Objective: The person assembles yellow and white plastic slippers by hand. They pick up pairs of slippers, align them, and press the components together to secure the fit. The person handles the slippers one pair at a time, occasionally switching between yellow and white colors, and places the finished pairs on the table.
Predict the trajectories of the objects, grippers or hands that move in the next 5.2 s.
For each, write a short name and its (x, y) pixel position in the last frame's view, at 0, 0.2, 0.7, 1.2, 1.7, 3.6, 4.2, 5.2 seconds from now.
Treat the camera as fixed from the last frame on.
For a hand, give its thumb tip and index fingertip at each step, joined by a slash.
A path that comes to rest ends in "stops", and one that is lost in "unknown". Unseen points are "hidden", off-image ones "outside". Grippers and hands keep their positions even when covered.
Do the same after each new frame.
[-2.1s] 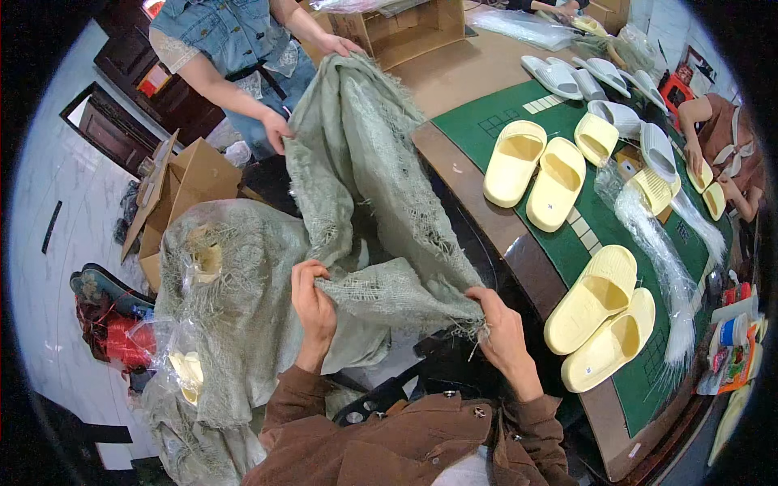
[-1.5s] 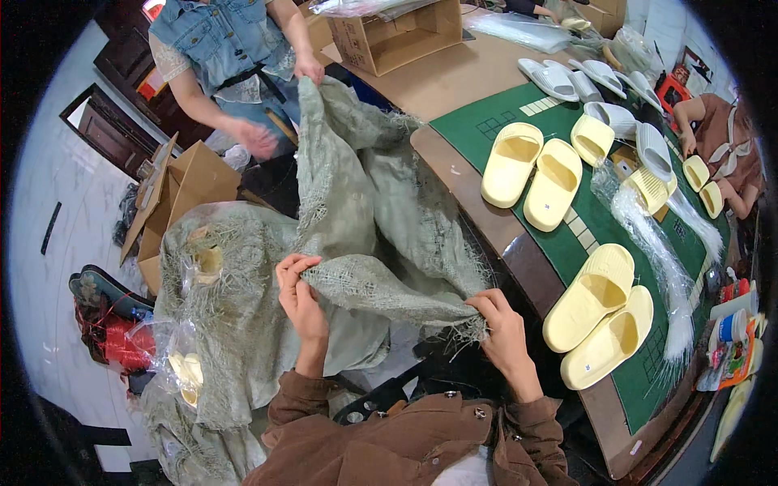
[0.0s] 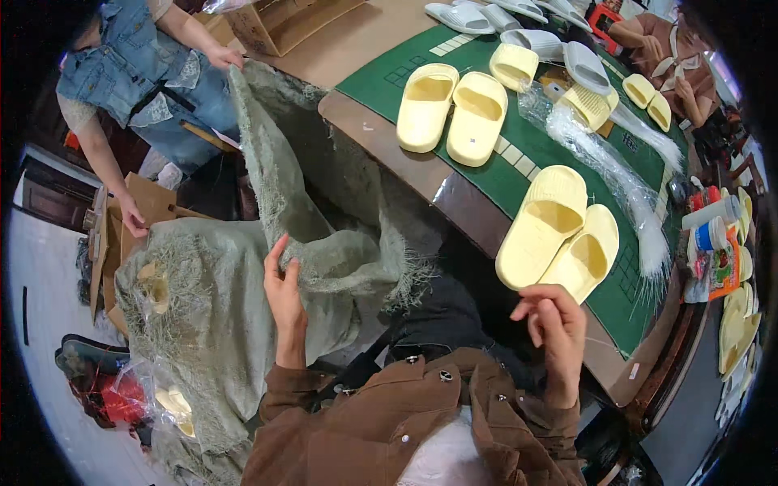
green woven sack: (322, 207) (321, 208) (326, 186) (340, 158) stops
thin clear plastic tie: hidden (633, 343) (706, 404) (603, 191) (582, 178) (589, 200) (597, 216) (599, 212)
left hand: (295, 260)/(286, 238) (298, 261)/(287, 239) (313, 251)/(301, 228) (528, 226)/(544, 200) (576, 186)/(581, 174) (579, 189)/(589, 189) (590, 212)/(596, 209) (588, 202)/(590, 202)
right hand: (537, 300)/(517, 291) (586, 314)/(562, 309) (659, 421)/(630, 407) (609, 196)/(611, 195) (590, 183)/(587, 184) (597, 214)/(595, 210) (603, 221)/(601, 217) (608, 223)/(607, 220)

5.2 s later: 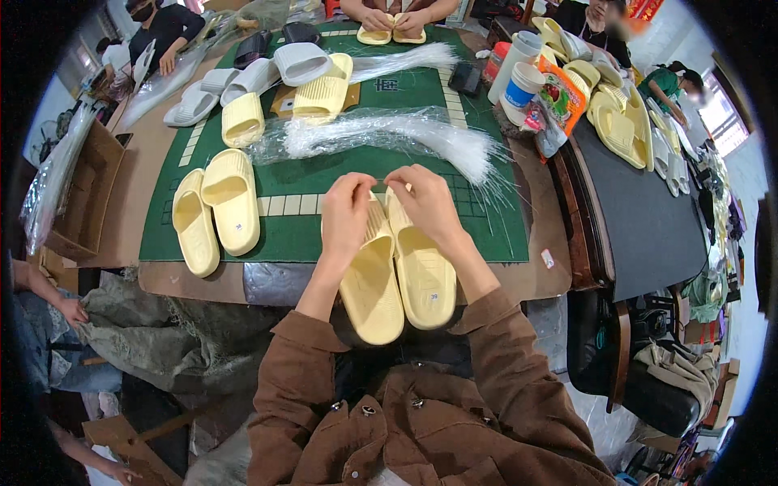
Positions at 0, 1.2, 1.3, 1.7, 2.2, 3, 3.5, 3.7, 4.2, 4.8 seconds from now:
yellow left slipper: (368, 267) (361, 253) (361, 255) (327, 260) (164, 222) (171, 210) (144, 214) (128, 212) (113, 224) (113, 224)
yellow right slipper: (424, 258) (417, 256) (415, 258) (382, 276) (218, 199) (209, 184) (183, 175) (155, 175) stops
yellow left slipper: (196, 222) (196, 222) (196, 222) (196, 222) (196, 222) (196, 222) (151, 240) (133, 218) (122, 229) (101, 251)
yellow right slipper: (232, 200) (232, 200) (232, 200) (232, 200) (232, 200) (232, 200) (205, 187) (178, 183) (175, 192) (175, 192)
thin clear plastic tie: hidden hidden hidden hidden (433, 238) (436, 244) (435, 246) (432, 251) (426, 263) (434, 273)
left hand: (364, 184)/(367, 180) (420, 277)/(387, 243) (415, 262)/(389, 239) (370, 261)/(362, 256) (191, 196)/(185, 201) (227, 205)/(184, 199) (211, 218)/(192, 190) (177, 221)/(159, 195) (202, 299)/(177, 293) (210, 281)/(195, 288)
right hand: (396, 183)/(394, 180) (420, 197)/(408, 187) (420, 197)/(409, 190) (430, 209)/(418, 194) (453, 254)/(437, 245) (440, 264)/(425, 262) (436, 267)/(423, 264) (437, 267)/(423, 265) (434, 284)/(422, 283) (415, 283)/(400, 287)

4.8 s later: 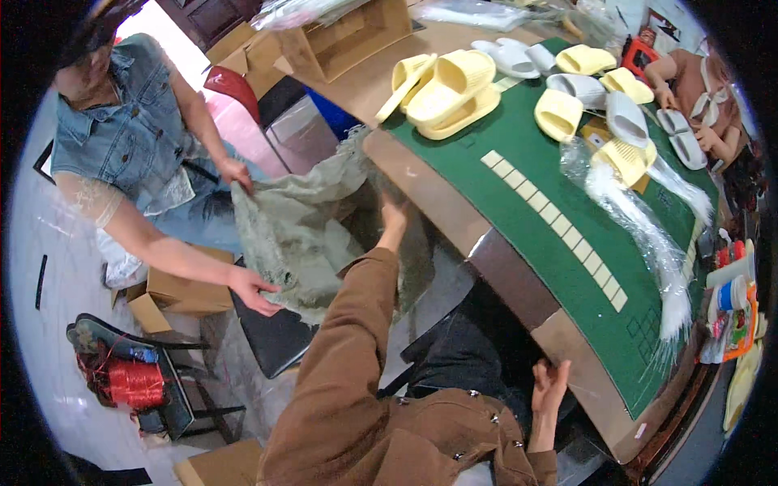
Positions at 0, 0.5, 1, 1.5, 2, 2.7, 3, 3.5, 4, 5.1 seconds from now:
yellow left slipper: hidden hidden hidden hidden hidden (739, 367) (713, 411) (599, 334) (576, 323) (577, 320)
yellow right slipper: hidden hidden hidden hidden hidden hidden hidden (651, 377) (642, 353) (615, 350)
thin clear plastic tie: (586, 366) (581, 374) (586, 375) hidden hidden hidden hidden hidden (584, 416) (595, 419)
left hand: (388, 197)/(368, 190) (403, 177)/(413, 173) (410, 179)/(398, 179) (420, 199)/(406, 197) (439, 297)/(427, 282) (565, 346)/(578, 342) (560, 353)/(570, 352) (546, 300)/(547, 273) (547, 324)/(561, 267) (564, 403)/(603, 395)
right hand: (561, 358)/(545, 349) (566, 353)/(549, 344) (570, 363)/(554, 356) (558, 360)/(545, 351) (573, 410)/(555, 401) (731, 377)/(731, 386) (712, 411)/(703, 420) (578, 374)/(594, 355) (603, 409)/(638, 385) (625, 416)/(602, 414)

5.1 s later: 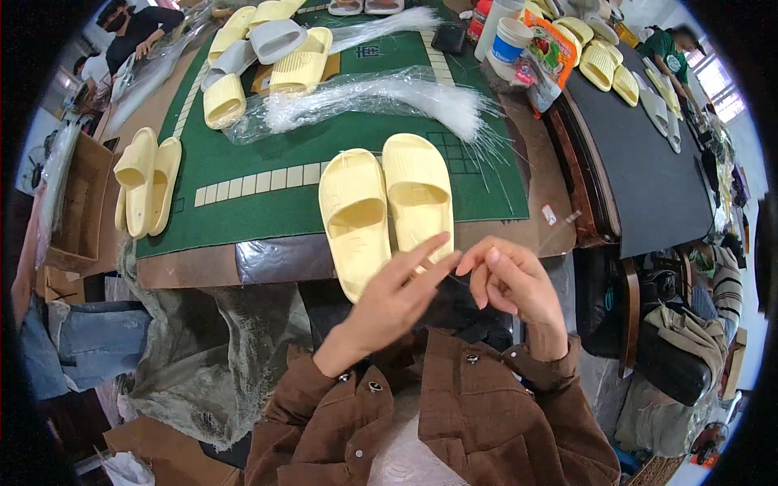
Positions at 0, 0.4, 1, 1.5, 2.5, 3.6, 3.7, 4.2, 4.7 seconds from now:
thin clear plastic tie: (459, 277) (449, 279) (434, 316) (403, 245) (377, 146) (350, 147) (355, 147) (363, 136) (372, 125)
left hand: (425, 288)/(447, 250) (419, 293)/(427, 273) (387, 308)/(385, 301) (381, 244)/(373, 241) (414, 236)/(379, 202) (401, 207)/(380, 214) (401, 208)/(380, 215) (366, 209)/(355, 186) (381, 139)/(387, 138)
right hand: (491, 245)/(464, 265) (492, 267)/(488, 244) (480, 256)/(464, 233) (449, 239)/(437, 203) (397, 206)/(402, 187) (356, 137)/(361, 139) (351, 138)/(358, 139) (364, 124)/(360, 124) (378, 113)/(371, 98)

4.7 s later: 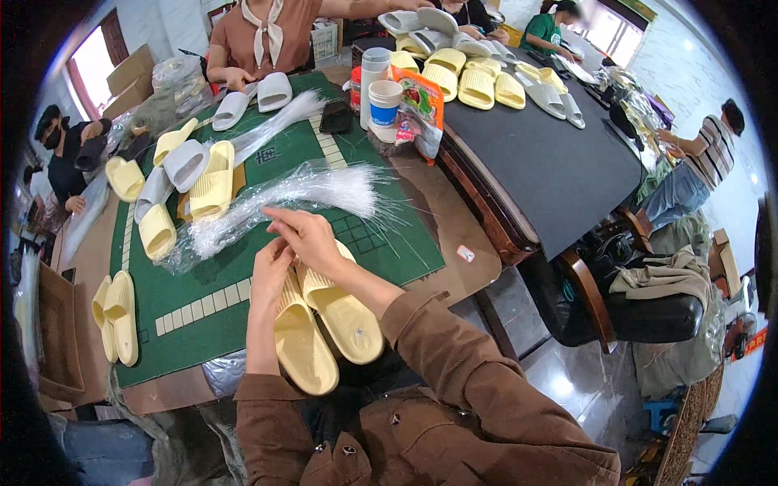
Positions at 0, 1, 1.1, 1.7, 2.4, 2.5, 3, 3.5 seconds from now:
yellow left slipper: (478, 85) (469, 85) (470, 86) (514, 148) (518, 167) (520, 165) (556, 183) (382, 257)
yellow right slipper: (509, 90) (509, 90) (509, 90) (478, 91) (481, 116) (488, 118) (555, 124) (431, 245)
yellow slipper: (442, 73) (442, 73) (442, 73) (445, 107) (445, 147) stops
left hand: (289, 243)/(296, 239) (282, 254)/(285, 273) (281, 256)/(284, 275) (287, 254)/(293, 271) (283, 254)/(289, 271) (288, 251)/(294, 268) (291, 251)/(295, 267) (283, 238)/(294, 240)
right hand: (278, 223)/(268, 211) (470, 111)/(466, 102) (467, 108)/(463, 100) (512, 190)/(513, 182) (504, 138)/(519, 124) (504, 132)/(514, 118) (583, 155)/(571, 153) (426, 251)/(426, 231)

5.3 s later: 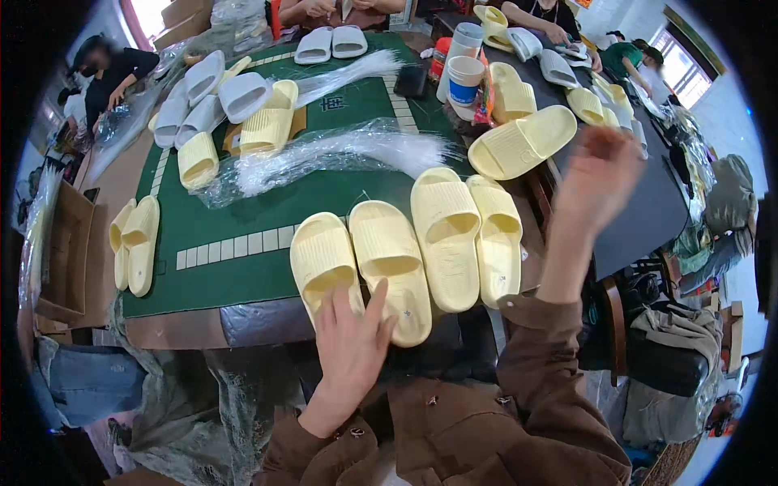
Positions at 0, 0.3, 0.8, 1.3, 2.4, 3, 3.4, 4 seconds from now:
yellow left slipper: (326, 277) (319, 279) (152, 287) (137, 292) stops
yellow right slipper: (390, 271) (384, 278) (184, 269) (159, 269) stops
yellow left slipper: (446, 237) (446, 237) (448, 237) (364, 270) (340, 271) stops
yellow right slipper: (497, 241) (497, 241) (498, 235) (424, 250) (399, 260) stops
thin clear plastic tie: hidden hidden hidden hidden (475, 293) (425, 365) hidden hidden
left hand: (391, 316)/(384, 281) (377, 301)/(356, 268) (176, 276)/(165, 259) (220, 255)/(214, 229) (416, 342)/(438, 327) (374, 341)/(384, 324) (370, 292)/(354, 266) (387, 280)/(361, 266)
right hand: (632, 148)/(622, 140) (573, 229)/(576, 218) (471, 227)/(489, 232) (391, 260)/(408, 263) (549, 219)/(536, 208) (435, 263)/(425, 260) (388, 259)/(389, 246) (380, 250)/(377, 239)

